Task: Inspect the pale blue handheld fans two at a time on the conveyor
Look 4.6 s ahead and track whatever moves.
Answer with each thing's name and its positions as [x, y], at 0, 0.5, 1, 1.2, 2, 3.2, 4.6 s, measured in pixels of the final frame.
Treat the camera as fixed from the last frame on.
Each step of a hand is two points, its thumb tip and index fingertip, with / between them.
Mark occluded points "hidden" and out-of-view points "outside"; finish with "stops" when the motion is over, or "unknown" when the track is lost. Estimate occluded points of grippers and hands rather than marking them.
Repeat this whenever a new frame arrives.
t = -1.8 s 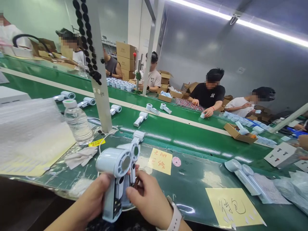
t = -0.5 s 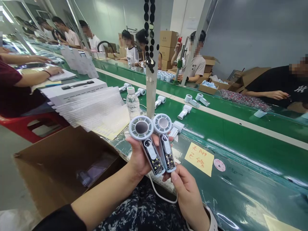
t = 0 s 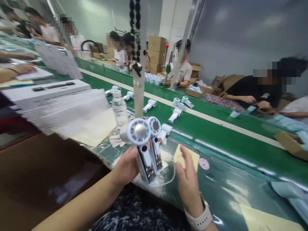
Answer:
pale blue handheld fan: [142, 148] [157, 147] [153, 151] [157, 155] [155, 152] [157, 158] [163, 164]
pale blue handheld fan: [155, 142] [187, 163] [182, 167] [179, 166] [180, 170] [183, 169] [187, 175]
left hand: [139, 149]/[150, 148] [157, 152]/[161, 150] [159, 163]/[162, 152] [162, 169]/[162, 162] [160, 159]/[160, 152] [165, 164]/[161, 154] [163, 164]/[166, 155]
right hand: [171, 162]/[170, 153] [185, 166]/[180, 159] [180, 174]/[173, 166] [177, 172]/[172, 163] [178, 171]/[173, 167] [182, 167]/[179, 165] [193, 166]/[187, 159]

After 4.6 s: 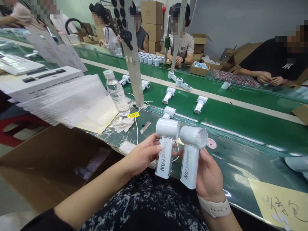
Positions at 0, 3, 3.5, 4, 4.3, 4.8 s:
pale blue handheld fan: [166, 146] hidden [137, 133] [149, 135] [152, 143] [153, 155]
pale blue handheld fan: [168, 95] [168, 95] [179, 91] [180, 128] [176, 131] [179, 137]
pale blue handheld fan: [200, 104] [200, 104] [192, 96] [197, 123] [192, 125] [193, 131]
right hand: [198, 146]/[192, 140] [234, 130]/[236, 125] [178, 102]/[182, 100] [184, 141]/[187, 136] [181, 143]/[182, 137] [154, 155]/[163, 163]

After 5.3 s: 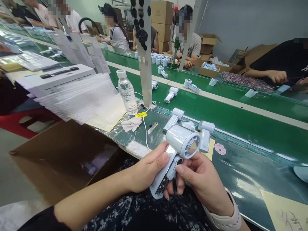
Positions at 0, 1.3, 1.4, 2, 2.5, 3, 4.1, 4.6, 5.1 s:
pale blue handheld fan: [173, 159] [169, 155] [169, 154] [172, 151] [172, 152] [173, 151] [173, 152] stops
left hand: [171, 153]/[181, 149] [168, 149]/[176, 145] unknown
right hand: [174, 167]/[178, 169] [176, 164]/[178, 165] [177, 164]/[177, 167] [180, 163]/[177, 171] [180, 165]/[178, 170] [180, 164]/[178, 171] [181, 165]/[179, 171] stops

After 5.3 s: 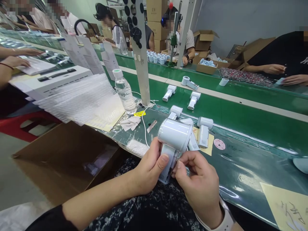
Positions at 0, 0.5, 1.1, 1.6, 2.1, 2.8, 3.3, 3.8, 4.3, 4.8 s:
left hand: [169, 153]/[173, 145] [169, 153]/[171, 148] [169, 150]/[173, 143] [170, 151]/[173, 145] [170, 152]/[173, 146] [166, 143]/[171, 147] [167, 140]/[172, 149] [163, 138]/[175, 158] [161, 137]/[178, 159] [162, 135]/[175, 153]
right hand: [179, 162]/[177, 165] [179, 161]/[177, 167] [180, 161]/[178, 164] [180, 159]/[178, 164] [181, 163]/[179, 166] [190, 156]/[188, 164] [192, 159]/[194, 167] [196, 155]/[196, 182] [181, 167]/[177, 159] [205, 160]/[190, 153]

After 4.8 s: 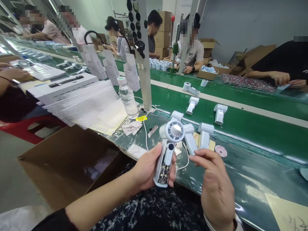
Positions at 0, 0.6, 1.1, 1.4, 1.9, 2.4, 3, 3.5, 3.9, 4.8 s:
pale blue handheld fan: [168, 152] [146, 139] [140, 137] [140, 139] [151, 146] [149, 150] [145, 149] [136, 146] [145, 142] [131, 128]
pale blue handheld fan: [192, 105] [192, 105] [195, 108] [205, 111] [218, 144] [206, 146] stops
pale blue handheld fan: [220, 114] [221, 111] [208, 105] [216, 110] [234, 143] [223, 147] [151, 149] [145, 136] [160, 135] [138, 125]
white charging cable: [184, 167] [184, 167] [184, 167] [184, 167] [184, 167] [184, 167] [184, 167] [159, 189] [156, 186] [165, 176]
left hand: [162, 141]/[175, 159] [145, 148]/[150, 140] [138, 145]/[144, 136] [138, 145]/[145, 141] [151, 155]/[157, 149] [143, 157]/[152, 150] [135, 143]/[154, 141] [119, 135]/[149, 133] [123, 130]/[154, 142] [130, 130]/[143, 123]
right hand: [204, 168]/[189, 160] [215, 114]/[216, 113] [191, 109]/[196, 110] [207, 113]/[212, 117] [216, 148]/[225, 152] [222, 151]/[219, 149] [177, 148]/[172, 145] [165, 162]/[161, 164] [166, 167]/[165, 177] unknown

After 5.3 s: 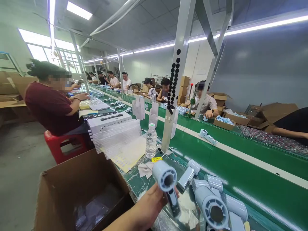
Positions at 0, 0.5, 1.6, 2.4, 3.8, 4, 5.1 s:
pale blue handheld fan: [167, 185] [173, 193] [183, 204] [183, 201] [198, 221] [200, 224] [134, 195]
pale blue handheld fan: [190, 198] [212, 225] outside [218, 230] outside outside hidden
left hand: [165, 182]/[174, 191] [179, 214]/[178, 198] [189, 215]/[189, 211] [192, 212]/[186, 198] outside/[201, 206] outside/[201, 206] [156, 213]/[160, 187]

